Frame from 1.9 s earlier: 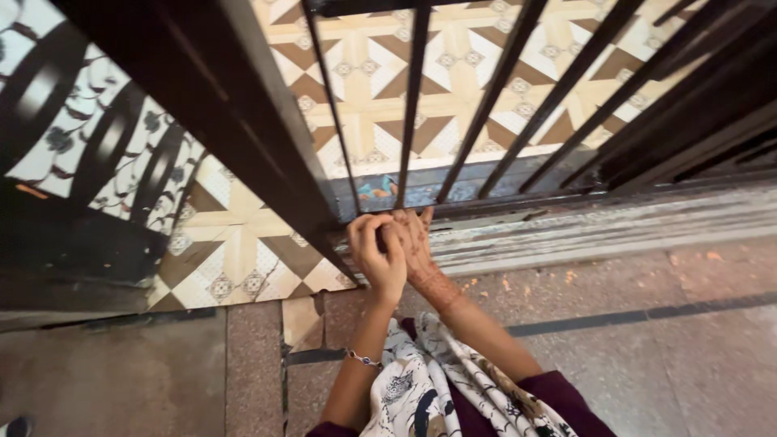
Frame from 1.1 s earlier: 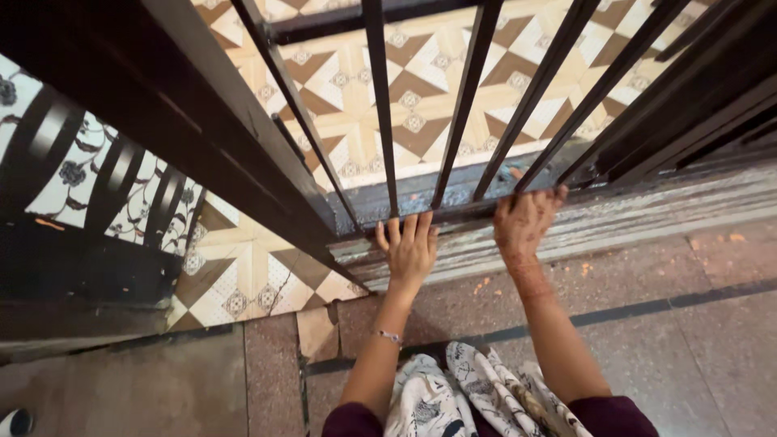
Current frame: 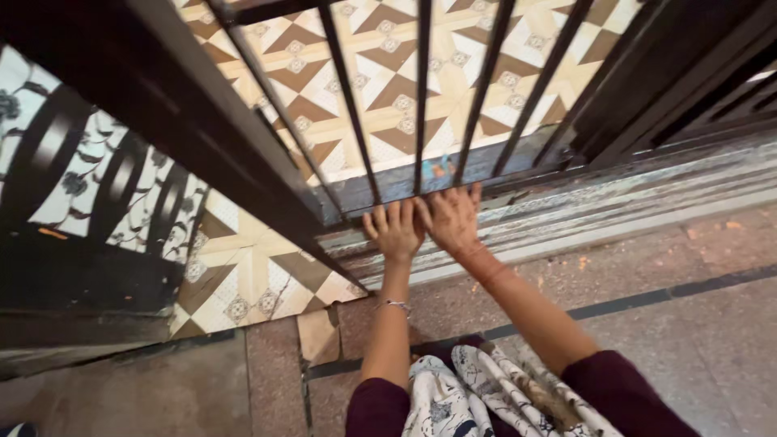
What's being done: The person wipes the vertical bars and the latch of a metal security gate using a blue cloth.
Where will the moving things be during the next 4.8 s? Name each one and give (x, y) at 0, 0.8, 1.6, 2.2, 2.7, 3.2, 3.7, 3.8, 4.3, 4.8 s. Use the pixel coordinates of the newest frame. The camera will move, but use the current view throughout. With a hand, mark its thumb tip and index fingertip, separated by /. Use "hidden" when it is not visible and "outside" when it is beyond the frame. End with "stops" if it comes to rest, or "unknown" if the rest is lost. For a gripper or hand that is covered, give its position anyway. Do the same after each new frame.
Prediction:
blue cloth with yellow patch: (441, 171) hidden (528, 192) (564, 174) (603, 158) (605, 27) (550, 131) (542, 141) (651, 111) (646, 67)
left hand: (421, 211)/(408, 199) (446, 204)/(426, 188) (484, 206)/(463, 188) (489, 214)/(464, 195) (486, 208)/(463, 190) (537, 170)/(541, 145) (547, 120)/(588, 95) (543, 116)/(585, 85) (570, 110)/(569, 94) (572, 104)/(560, 100)
right hand: (415, 201)/(422, 181) (500, 185)/(504, 167) (544, 217)/(524, 187) (573, 185)/(571, 153) (613, 172)/(618, 150) (597, 28)/(632, 13) (529, 133)/(557, 114) (526, 140)/(547, 128) (664, 109)/(664, 101) (610, 95)/(622, 73)

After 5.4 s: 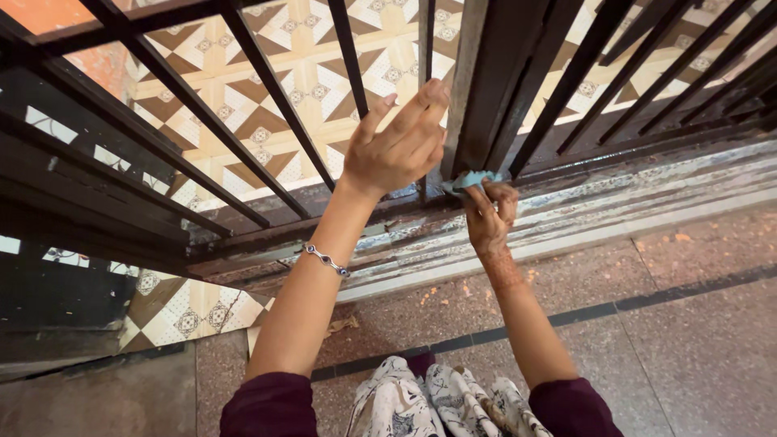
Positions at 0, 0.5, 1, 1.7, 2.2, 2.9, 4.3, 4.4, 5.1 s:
blue cloth with yellow patch: (474, 182) (432, 201) (513, 176) (502, 187) (649, 11) (557, 85) (546, 138) (544, 147) (527, 175)
left hand: (437, 127)/(434, 122) (436, 126)/(436, 114) (438, 125)/(430, 125) (441, 126)/(434, 125) (449, 122)/(433, 127) (535, 163)/(542, 133) (566, 74)/(557, 53) (564, 77)/(555, 58) (569, 71)/(560, 57)
right hand: (470, 190)/(469, 183) (439, 216)/(439, 208) (511, 182)/(521, 172) (513, 185)/(507, 175) (657, 18)/outside (558, 93)/(576, 65) (544, 158)/(533, 134) (555, 171)/(537, 145) (550, 178)/(538, 158)

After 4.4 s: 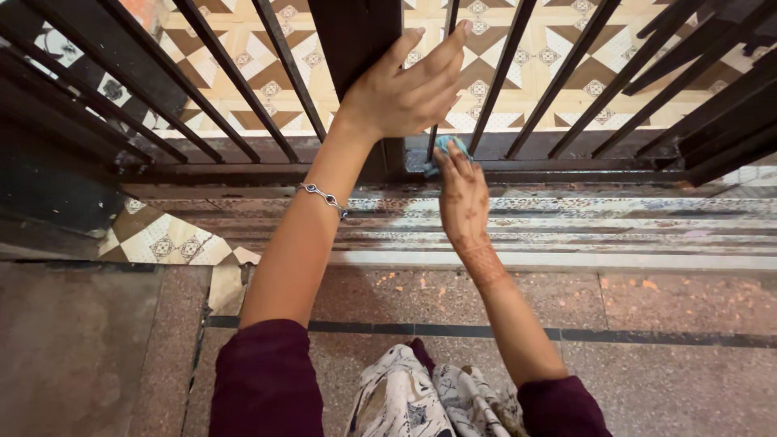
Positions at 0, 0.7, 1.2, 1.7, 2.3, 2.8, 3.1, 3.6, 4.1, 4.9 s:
blue cloth with yellow patch: (447, 153) (435, 177) (578, 106) (497, 113) (585, 101) (544, 76) (513, 135) (524, 162) (518, 166) (610, 69)
left hand: (445, 85)/(442, 65) (447, 81)/(444, 64) (452, 89)/(452, 69) (450, 84)/(456, 58) (487, 90)/(499, 74) (488, 72)/(486, 68) (490, 72)/(484, 72) (495, 72)/(482, 76) (496, 71)/(484, 72) (498, 75)/(489, 66)
right hand: (454, 178)/(439, 149) (456, 185)/(447, 162) (585, 137)/(604, 99) (491, 117)/(517, 99) (560, 116)/(612, 92) (541, 97)/(574, 65) (513, 150)/(526, 135) (519, 193)/(516, 160) (521, 181)/(513, 161) (609, 71)/(628, 55)

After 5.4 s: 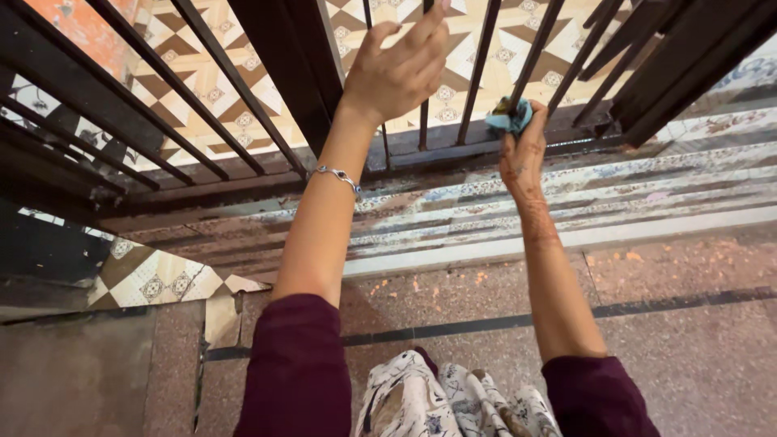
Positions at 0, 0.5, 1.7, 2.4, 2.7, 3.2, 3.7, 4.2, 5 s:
blue cloth with yellow patch: (510, 117) hidden outside (595, 106) outside outside (616, 105) (636, 127) (616, 136)
left hand: (432, 56)/(430, 51) (527, 53)/(548, 16) (536, 38)/(551, 15) (538, 42)/(547, 22) (541, 40)/(550, 22) (537, 43)/(543, 28) (540, 35)/(537, 29) (538, 33)/(530, 34) (536, 40)/(534, 37)
right hand: (508, 122)/(522, 103) outside (708, 8)/outside (588, 116)/(615, 91) outside outside (608, 116)/(635, 90) (634, 147)/(655, 116) (619, 147)/(631, 116)

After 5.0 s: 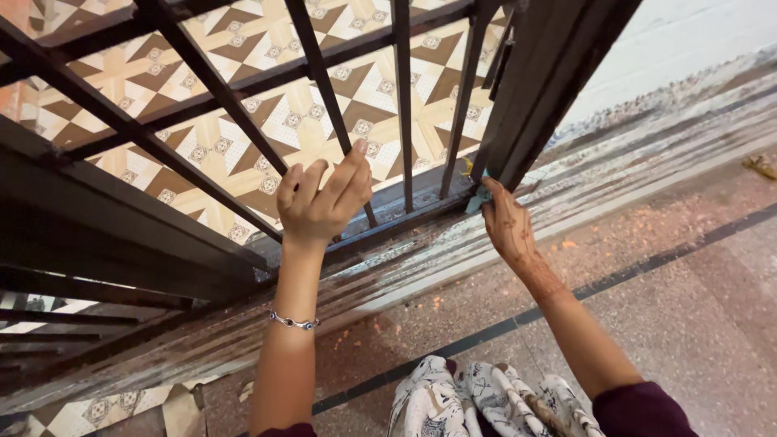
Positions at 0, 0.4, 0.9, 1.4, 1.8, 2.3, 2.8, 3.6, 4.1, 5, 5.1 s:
blue cloth with yellow patch: (481, 194) (468, 171) (518, 179) (561, 99) (517, 181) (443, 214) (428, 179) (459, 166) (436, 182) (461, 198) (464, 199)
left hand: (361, 164)/(360, 161) (363, 165)/(361, 160) (356, 170)/(356, 165) (347, 178)/(349, 177) (346, 172)/(356, 173) (348, 165)/(354, 168) (353, 172)/(351, 174) (375, 175)/(375, 172) (371, 208)/(381, 188) (382, 197)/(368, 200) (383, 199)/(369, 198)
right hand: (486, 203)/(487, 176) (486, 190)/(470, 171) (541, 204)/(530, 169) (575, 109)/(575, 81) (511, 195)/(542, 176) (438, 222)/(434, 203) (445, 211)/(435, 197) (463, 202)/(458, 183) (452, 216)/(446, 204) (346, 269)/(347, 242) (350, 271)/(347, 241)

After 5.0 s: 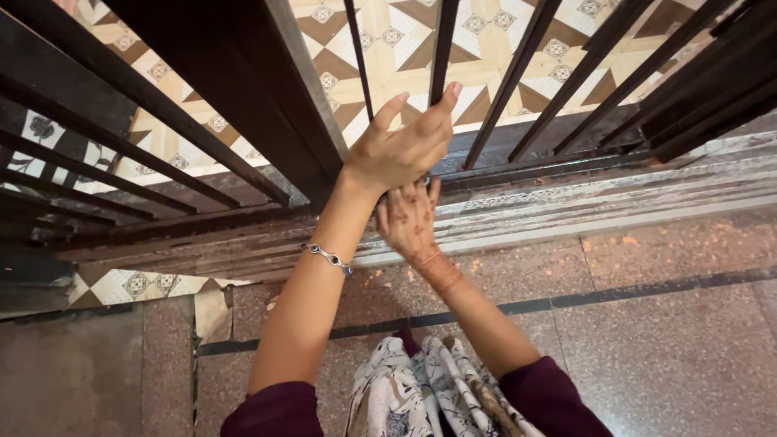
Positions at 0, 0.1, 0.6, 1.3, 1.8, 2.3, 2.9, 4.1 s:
blue cloth with yellow patch: (519, 155) (521, 157) (533, 169) (503, 161) (409, 186) (382, 237) hidden (331, 33)
left hand: (444, 128)/(427, 129) (445, 130)/(428, 128) (443, 126)/(433, 122) (445, 126)/(432, 122) (440, 128)/(428, 119) (435, 132)/(422, 128) (430, 133)/(425, 122) (375, 75)/(382, 39)
right hand: (383, 203)/(390, 175) (385, 206)/(389, 174) (525, 176)/(514, 161) (486, 191)/(489, 165) (383, 209)/(391, 183) (379, 244)/(382, 220) (360, 215)/(361, 207) (423, 71)/(451, 41)

